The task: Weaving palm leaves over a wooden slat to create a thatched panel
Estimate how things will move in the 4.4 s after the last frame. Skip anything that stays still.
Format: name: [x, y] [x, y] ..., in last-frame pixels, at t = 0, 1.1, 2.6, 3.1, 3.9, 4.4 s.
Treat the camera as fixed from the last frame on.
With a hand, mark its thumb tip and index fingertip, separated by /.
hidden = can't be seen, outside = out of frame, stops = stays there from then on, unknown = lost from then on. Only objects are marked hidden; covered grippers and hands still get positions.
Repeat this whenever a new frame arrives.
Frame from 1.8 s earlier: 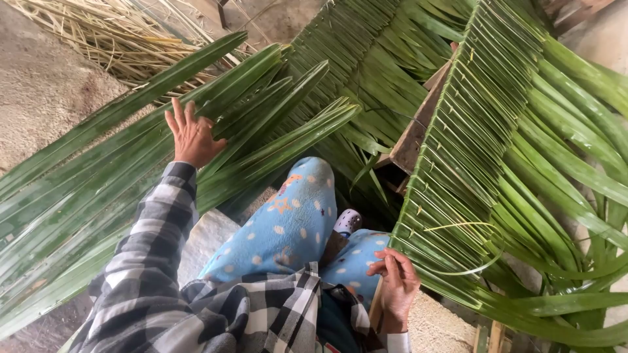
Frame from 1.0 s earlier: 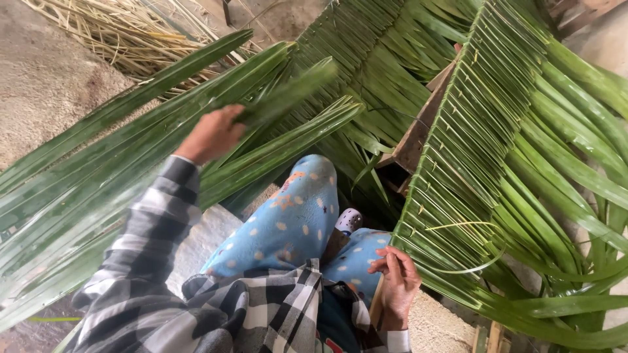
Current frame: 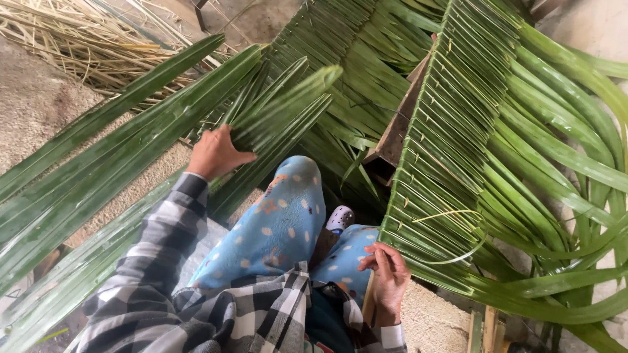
long green palm leaf pair: [142, 216] [119, 168] [261, 190] [266, 197] [286, 201] [311, 233]
thatched palm panel on wooden slat: [453, 132] [452, 135] [497, 165] stops
left hand: [251, 157]/[233, 135] [225, 127]/[204, 106] [271, 188]/[275, 160] [276, 194]/[281, 166] [296, 226]/[282, 163] [304, 264]/[301, 194]
right hand: [376, 253]/[374, 245] [374, 255]/[374, 246] [278, 192]/[283, 176] [294, 178]/[293, 177] [331, 186]/[341, 170] [483, 248]/[489, 237]

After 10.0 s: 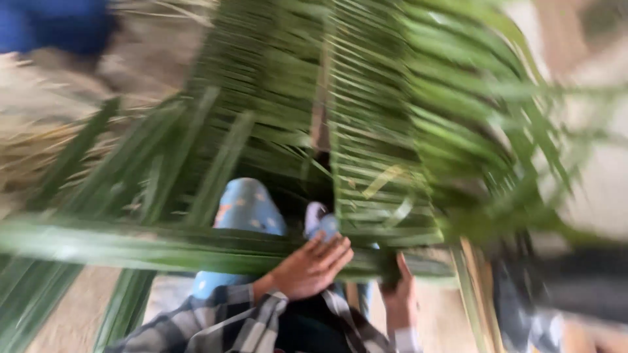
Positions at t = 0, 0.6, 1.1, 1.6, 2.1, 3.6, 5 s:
long green palm leaf pair: [226, 251] [245, 248] [277, 252] [270, 254] [309, 255] [344, 268] [332, 264]
thatched palm panel on wooden slat: [378, 123] [378, 123] [378, 123] [378, 123] [374, 103] [388, 86] [383, 73]
left hand: [331, 268]/[349, 247] [348, 274]/[350, 241] [349, 271]/[359, 239] [352, 267]/[355, 242] [358, 200]/[348, 198] [345, 284]/[341, 243] [353, 228]/[346, 222]
right hand: [401, 256]/[392, 249] [399, 248]/[389, 253] [388, 238]/[386, 249] [383, 245]/[382, 254] [375, 245]/[379, 252] [372, 268]/[375, 259] [381, 262]/[377, 258]

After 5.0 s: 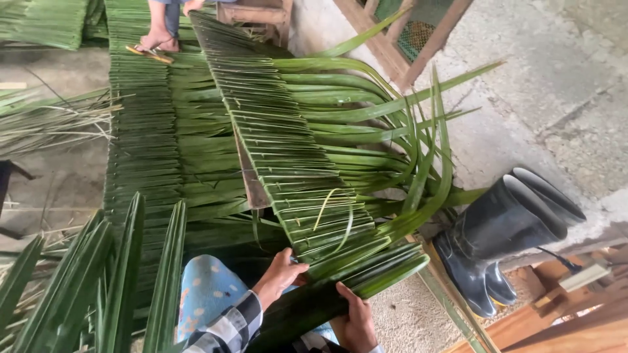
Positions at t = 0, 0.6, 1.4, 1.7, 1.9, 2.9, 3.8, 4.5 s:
long green palm leaf pair: [299, 309] [302, 318] [298, 336] [297, 339] [297, 338] [299, 328] [289, 315] [295, 333]
thatched palm panel on wooden slat: [280, 132] [283, 132] [306, 148] [306, 146] [304, 146] [318, 143] [315, 136] [307, 146]
left hand: [307, 267]/[300, 264] [321, 271]/[310, 257] [334, 287]/[326, 272] [338, 288]/[328, 273] [333, 288]/[325, 271] [342, 277]/[335, 254] [327, 268]/[321, 257] [334, 279]/[325, 256]
right hand: [341, 288]/[338, 287] [359, 295]/[355, 296] [375, 315]/[369, 310] [374, 316]/[360, 307] [371, 313]/[356, 306] [378, 307]/[373, 302] [363, 299]/[355, 295] [369, 307]/[362, 302]

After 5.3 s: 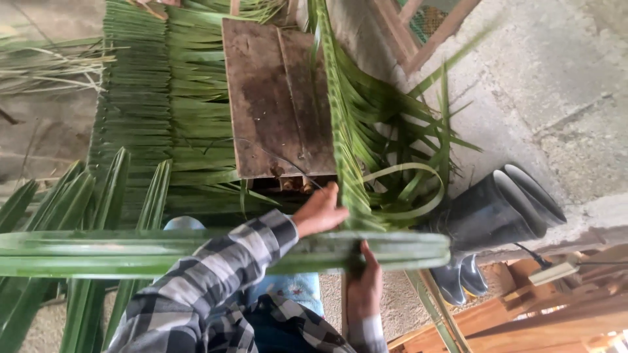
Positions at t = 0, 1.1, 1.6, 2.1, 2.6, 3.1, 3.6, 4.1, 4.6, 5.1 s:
long green palm leaf pair: [196, 252] [189, 229] [212, 214] [221, 223] [200, 232] [195, 233] [193, 234] [206, 220] [333, 217] [323, 224]
thatched palm panel on wooden slat: [353, 118] [307, 88] [313, 118] [313, 118] [313, 118] [313, 118] [313, 118] [305, 122] [301, 130] [301, 138]
left hand: [341, 213]/[338, 197] [287, 187]/[278, 169] [289, 219]/[281, 196] [285, 226]/[274, 203] [281, 224]/[278, 207] [270, 219]/[257, 226] [289, 216]/[269, 224] [295, 203]/[291, 207] [294, 208]/[288, 209] [293, 216]/[287, 215]
right hand: [364, 247]/[359, 240] [303, 194]/[310, 204] [296, 209]/[300, 211] [285, 229]/[299, 205] [296, 208]/[296, 220] [294, 214]/[298, 224] [292, 213]/[296, 222] [312, 212]/[303, 236] [349, 220]/[338, 208] [345, 217]/[341, 223]

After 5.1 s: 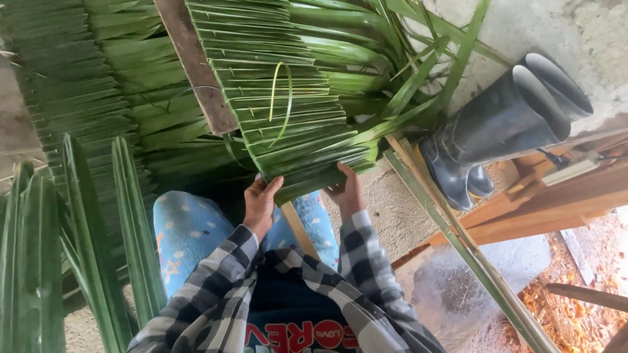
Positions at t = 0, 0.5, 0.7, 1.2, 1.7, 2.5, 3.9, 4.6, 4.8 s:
long green palm leaf pair: [319, 175] [315, 169] [315, 170] [369, 101] [407, 186] [393, 156] [382, 168] [372, 152] [374, 150]
thatched palm panel on wooden slat: [270, 83] [269, 78] [270, 78] [268, 70] stops
left hand: [284, 176]/[277, 175] [283, 177]/[276, 177] [281, 178]/[274, 177] [269, 179]/[272, 175] [280, 174]/[275, 176] [259, 165]/[270, 179] [264, 159]/[263, 177] [277, 163]/[262, 174] [272, 164]/[261, 174]
right hand: [339, 160]/[337, 167] [340, 147]/[333, 158] [332, 147]/[332, 158] [312, 143]/[326, 132] [345, 180]/[349, 187] [334, 157]/[343, 162] [335, 159]/[343, 168] [328, 149]/[334, 158] [329, 147]/[334, 160]

